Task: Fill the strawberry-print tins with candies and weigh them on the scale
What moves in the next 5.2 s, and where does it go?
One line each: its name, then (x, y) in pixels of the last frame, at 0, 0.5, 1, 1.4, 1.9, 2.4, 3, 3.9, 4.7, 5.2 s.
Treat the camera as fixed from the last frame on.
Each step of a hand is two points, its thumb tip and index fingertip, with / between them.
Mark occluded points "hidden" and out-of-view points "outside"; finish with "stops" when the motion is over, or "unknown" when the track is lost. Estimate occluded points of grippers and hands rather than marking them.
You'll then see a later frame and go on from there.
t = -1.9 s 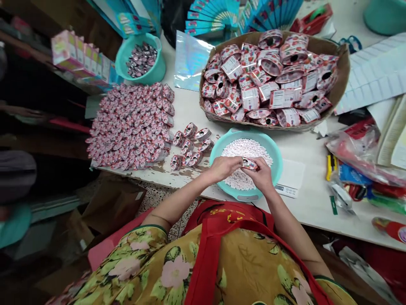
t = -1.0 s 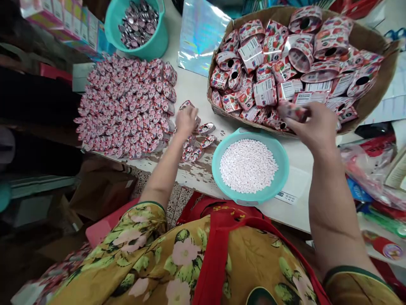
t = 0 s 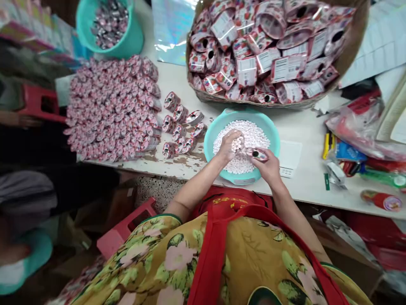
strawberry-print tin: (257, 154) (248, 151) (250, 151) (251, 153) (254, 154) (258, 158) (294, 154) (290, 151) (296, 153) (296, 153)
right hand: (250, 158)/(255, 150) (243, 155)/(246, 147) (245, 156)/(248, 148) (245, 156)/(249, 151) (246, 155)/(251, 148) (253, 160)/(258, 152) (292, 155)/(298, 151) (284, 148)/(282, 147) (268, 79)/(285, 69) unknown

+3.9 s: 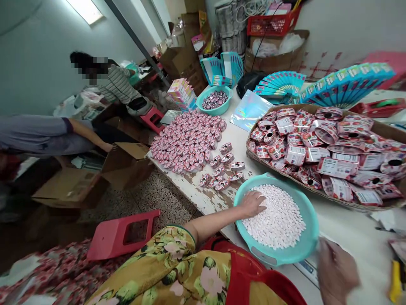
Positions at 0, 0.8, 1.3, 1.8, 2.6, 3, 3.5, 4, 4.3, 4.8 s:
strawberry-print tin: (325, 250) (333, 258) stops
strawberry-print tin: hidden hidden hidden (324, 237) (293, 250) (271, 223) (275, 221) (273, 219) (274, 223) (277, 230)
left hand: (265, 209)/(264, 199) (275, 233)/(274, 220) (183, 91)/(175, 86) (258, 183)/(256, 178) (281, 214)/(274, 212) (283, 202)/(275, 207) (291, 202)/(280, 206) (292, 204)/(279, 207) (294, 208)/(281, 212) (288, 196)/(278, 206)
right hand: (317, 242)/(315, 240) (309, 168)/(328, 166) unknown

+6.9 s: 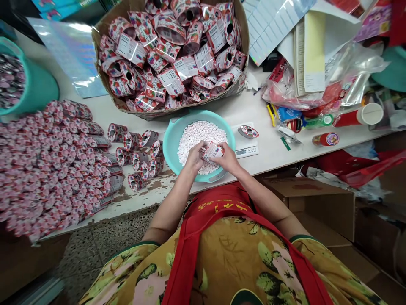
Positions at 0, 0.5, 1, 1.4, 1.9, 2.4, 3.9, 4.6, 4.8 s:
strawberry-print tin: (213, 152) (237, 165) (260, 173) (268, 170) (268, 169) (248, 134) stops
strawberry-print tin: (248, 131) (248, 131) (248, 131) (248, 131) (250, 133) (187, 131) hidden hidden hidden
strawberry-print tin: hidden hidden hidden hidden hidden hidden (221, 156) (208, 149) (207, 148)
left hand: (205, 141)/(206, 144) (208, 151)/(208, 150) (225, 137)/(221, 142) (244, 129)/(240, 126) (247, 134)/(247, 133) (187, 142)/(183, 142) (194, 135)/(196, 138) (195, 129)/(195, 137) (196, 126)/(196, 135)
right hand: (209, 159)/(216, 149) (232, 176)/(239, 162) (255, 178)/(260, 172) (263, 174)/(268, 169) (263, 172)/(268, 167) (244, 138)/(253, 131) (222, 146)/(224, 144) (202, 154)/(204, 145) (202, 153)/(205, 145)

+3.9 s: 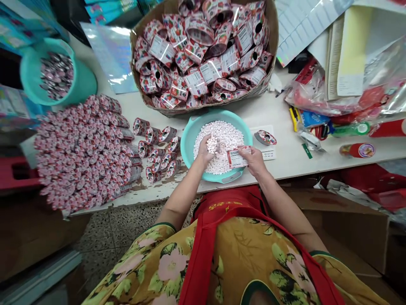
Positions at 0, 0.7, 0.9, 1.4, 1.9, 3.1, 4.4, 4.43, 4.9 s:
strawberry-print tin: (265, 137) (265, 137) (265, 137) (265, 137) (265, 137) (265, 137) (271, 137) (269, 137) (157, 127)
strawberry-print tin: (237, 158) (225, 149) (223, 148) (223, 146) (223, 147) (231, 150) (272, 159) (277, 160) (267, 134)
left hand: (211, 134)/(213, 137) (215, 128)/(213, 136) (216, 125)/(214, 134) (218, 123)/(217, 134) (223, 125)/(219, 134) (231, 152)/(232, 149) (259, 139)/(258, 142) (261, 142)/(262, 143) (167, 128)/(167, 133)
right hand: (240, 148)/(241, 146) (218, 154)/(221, 145) (218, 153)/(221, 145) (220, 153)/(223, 145) (219, 152)/(222, 145) (229, 154)/(229, 147) (273, 167)/(272, 156) (276, 167)/(277, 157) (264, 140)/(271, 131)

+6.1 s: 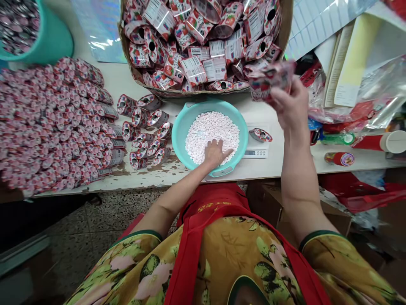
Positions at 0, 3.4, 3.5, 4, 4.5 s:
strawberry-print tin: (261, 135) (261, 135) (261, 135) (261, 135) (291, 139)
strawberry-print tin: hidden (244, 168) (236, 164) (227, 135) (264, 134)
left hand: (230, 149)/(221, 142) (241, 179)/(256, 170) (235, 186)/(249, 173) (231, 146)/(229, 134) (263, 140)/(265, 132)

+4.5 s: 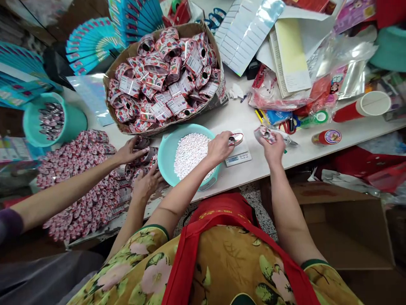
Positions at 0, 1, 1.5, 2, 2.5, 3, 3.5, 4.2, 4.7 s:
strawberry-print tin: (265, 135) (233, 140) (237, 138) (200, 148) (197, 156) (235, 139) (234, 139) (243, 139) (143, 179)
strawberry-print tin: (235, 139) (210, 137) (135, 146) (148, 156) stops
strawberry-print tin: hidden hidden hidden hidden hidden hidden hidden (292, 141) (244, 143)
left hand: (232, 145)/(232, 138) (212, 143)/(208, 133) (139, 152)/(124, 143) (160, 141)/(165, 141) (190, 146)/(194, 148) (196, 151)/(196, 146) (198, 154)/(199, 150) (242, 140)/(245, 136) (148, 180)/(139, 181)
right hand: (257, 137)/(266, 133) (243, 144)/(251, 132) (233, 144)/(240, 137) (197, 154)/(203, 146) (195, 165)/(201, 156) (233, 145)/(239, 139) (194, 93)/(202, 80) (289, 148)/(293, 136) (244, 147)/(249, 134)

